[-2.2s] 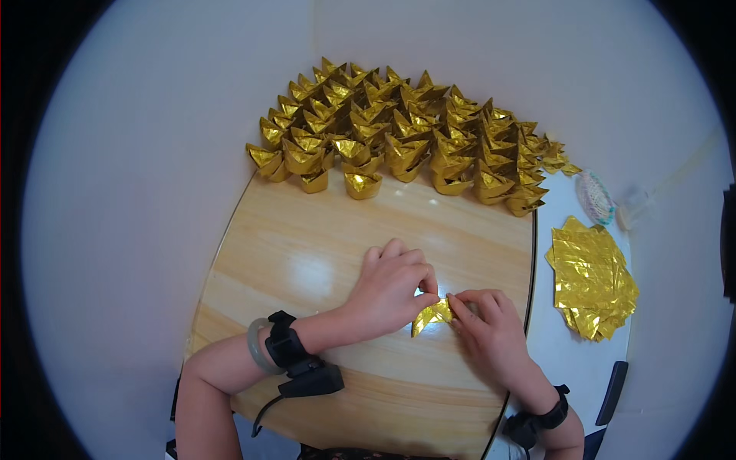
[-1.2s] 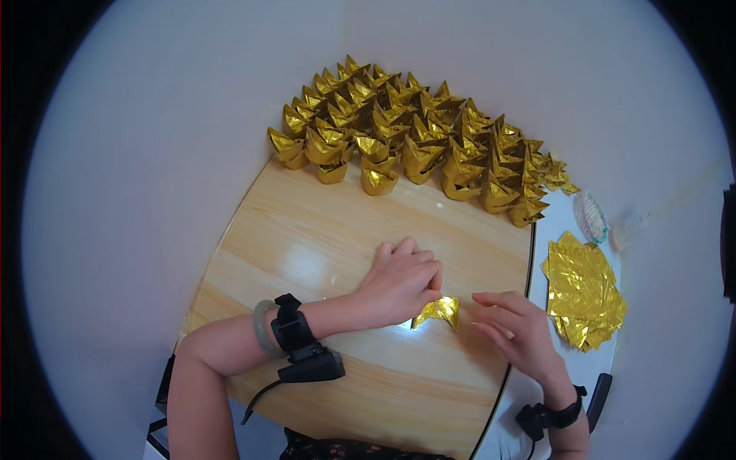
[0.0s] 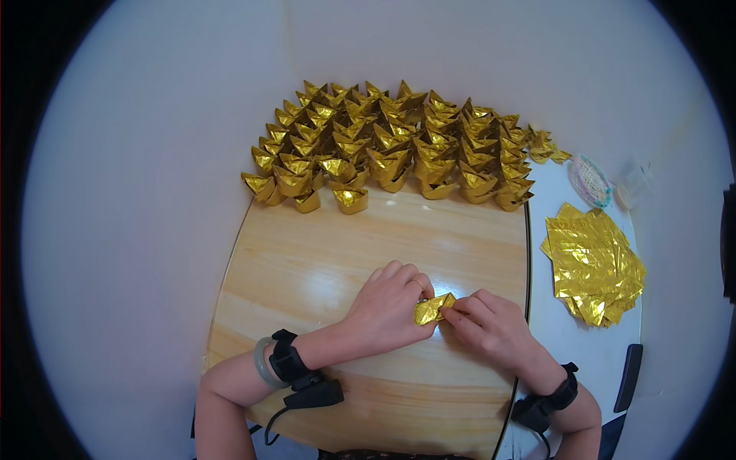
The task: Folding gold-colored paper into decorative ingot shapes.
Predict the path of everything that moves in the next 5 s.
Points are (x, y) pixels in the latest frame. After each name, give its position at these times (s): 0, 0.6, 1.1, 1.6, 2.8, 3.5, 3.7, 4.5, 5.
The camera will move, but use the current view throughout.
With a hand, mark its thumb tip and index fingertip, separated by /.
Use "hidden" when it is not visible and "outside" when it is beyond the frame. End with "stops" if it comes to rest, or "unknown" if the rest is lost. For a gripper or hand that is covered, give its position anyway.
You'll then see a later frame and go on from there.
gold paper ingot: (435, 308) (434, 310) (442, 299) (447, 289) (450, 288) (451, 285) (449, 290) (457, 292) (458, 293)
left hand: (428, 319)/(424, 298) (430, 323)/(427, 296) (439, 303)/(441, 290) (436, 295)/(438, 291) (431, 293)/(443, 278) (432, 285)/(432, 275) (431, 283)/(434, 273) (429, 286)/(436, 274) (427, 296)/(429, 274)
right hand: (462, 326)/(449, 309) (448, 327)/(446, 311) (448, 307)/(455, 297) (459, 288)/(457, 292) (455, 297)/(459, 295) (471, 282)/(458, 279) (464, 283)/(445, 274) (472, 276)/(457, 290) (472, 276)/(461, 266)

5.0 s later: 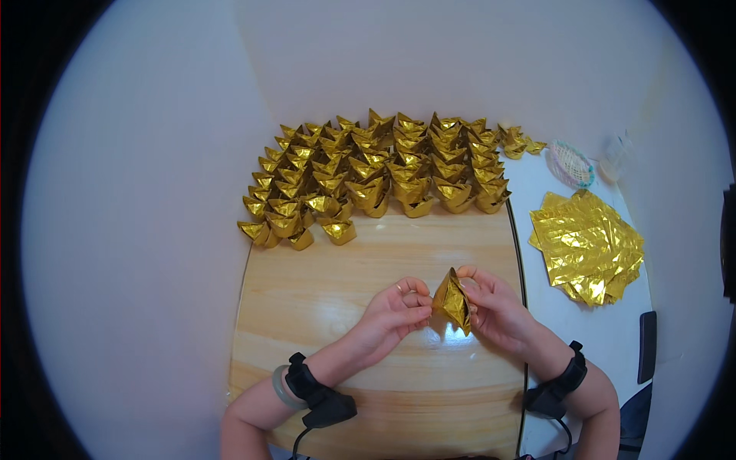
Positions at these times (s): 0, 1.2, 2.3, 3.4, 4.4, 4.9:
gold paper ingot: (452, 301) (437, 317) (437, 316) (461, 318) (454, 257) (332, 206)
left hand: (423, 309)/(422, 288) (435, 314)/(427, 287) (439, 320)/(439, 290) (442, 327)/(448, 320) (421, 298)/(426, 275) (436, 304)/(443, 293)
right hand: (462, 283)/(452, 275) (451, 298)/(444, 297) (447, 299)/(442, 299) (487, 327)/(486, 317) (484, 271)/(480, 263) (357, 203)/(353, 198)

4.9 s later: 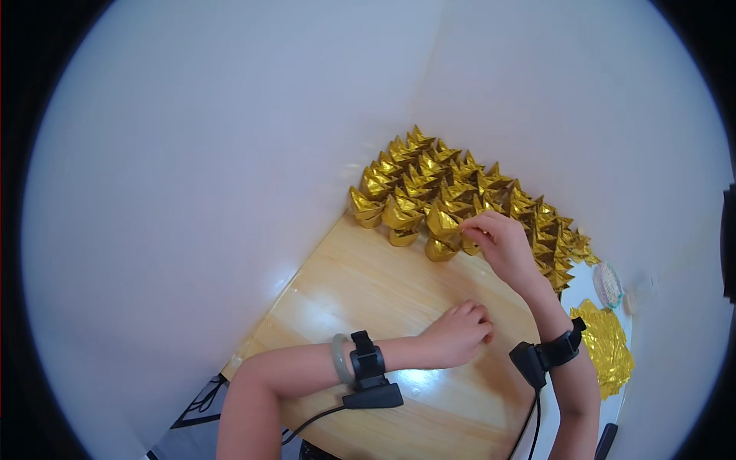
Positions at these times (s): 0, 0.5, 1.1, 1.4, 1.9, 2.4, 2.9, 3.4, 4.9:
gold foil paper sheet: (606, 348) (606, 348) (596, 350) (593, 348) (530, 367) (509, 355) (512, 353) (505, 347) (507, 357)
left hand: (474, 345)/(483, 338) (475, 346)/(483, 337) (462, 341)/(471, 335) (461, 338)/(470, 334) (480, 334)/(499, 313) (460, 350)/(476, 353) (467, 325)/(477, 322) (460, 330)/(477, 300) (456, 367)/(480, 355)
right hand: (468, 234)/(466, 228) (461, 240)/(456, 227) (568, 348)/(589, 329) (556, 355)/(574, 337) (548, 345)/(515, 349) (549, 336)/(539, 315) (508, 355)/(509, 347) (511, 358)/(529, 326) (496, 378)/(499, 359)

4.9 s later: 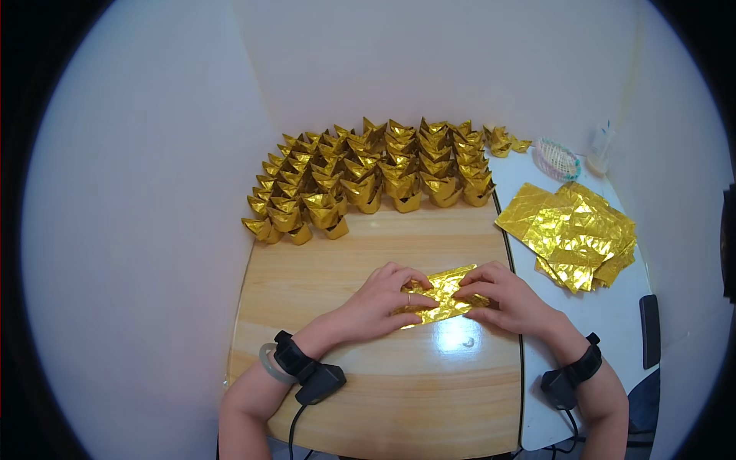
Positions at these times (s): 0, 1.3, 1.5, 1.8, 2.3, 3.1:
left hand: (418, 326)/(436, 303) (425, 339)/(446, 305) (424, 339)/(443, 311) (423, 339)/(444, 322) (433, 346)/(440, 339) (420, 336)/(452, 315)
right hand: (467, 318)/(461, 297) (460, 322)/(463, 293) (462, 323)/(456, 292) (464, 330)/(448, 302) (479, 323)/(461, 315) (444, 360)/(445, 290)

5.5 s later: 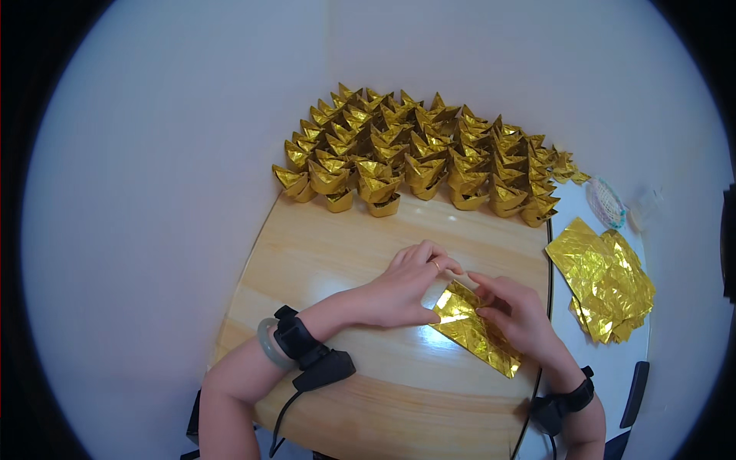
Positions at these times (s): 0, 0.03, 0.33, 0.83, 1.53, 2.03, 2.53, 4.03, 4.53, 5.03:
gold foil paper sheet: (471, 325) (472, 327) (477, 337) (479, 342) (489, 344) (490, 340) (481, 316) (475, 316) stops
left hand: (437, 316)/(455, 289) (437, 315)/(456, 286) (422, 322)/(441, 315) (436, 328)/(439, 322) (443, 333)/(466, 331) (449, 335)/(475, 330) (444, 319)/(459, 307) (441, 315)/(471, 298) (442, 317)/(474, 298) (443, 327)/(467, 333)
right hand: (482, 316)/(470, 280) (481, 317)/(470, 282) (487, 316)/(478, 308) (490, 331)/(478, 327) (487, 333)/(491, 323) (490, 327)/(496, 309) (509, 320)/(504, 293) (507, 321)/(492, 298) (508, 322)/(503, 308) (502, 331)/(502, 319)

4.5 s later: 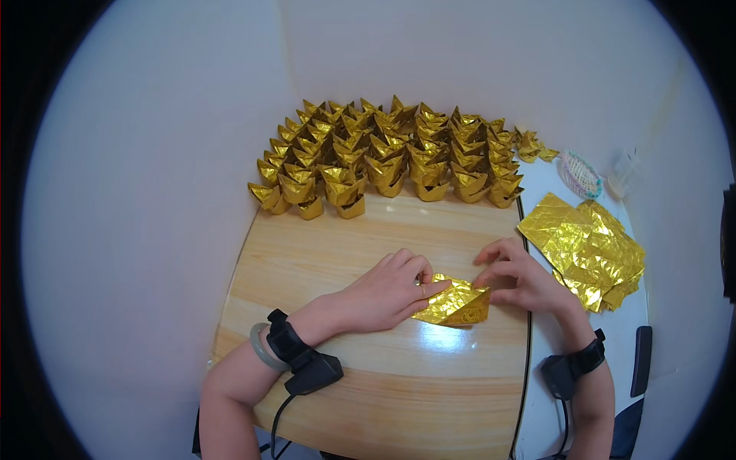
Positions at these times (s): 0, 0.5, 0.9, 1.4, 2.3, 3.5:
gold foil paper sheet: (453, 301) (451, 302) (448, 299) (449, 298) (441, 297) (444, 279)
left hand: (421, 306)/(451, 284) (423, 316)/(447, 318) (426, 318)/(451, 308) (424, 317)/(456, 314) (423, 301)/(424, 280) (419, 293)/(432, 251)
right hand: (489, 303)/(481, 290) (484, 313)/(482, 302) (475, 297)/(480, 286) (475, 300)/(488, 283) (478, 296)/(483, 286) (459, 338)/(475, 263)

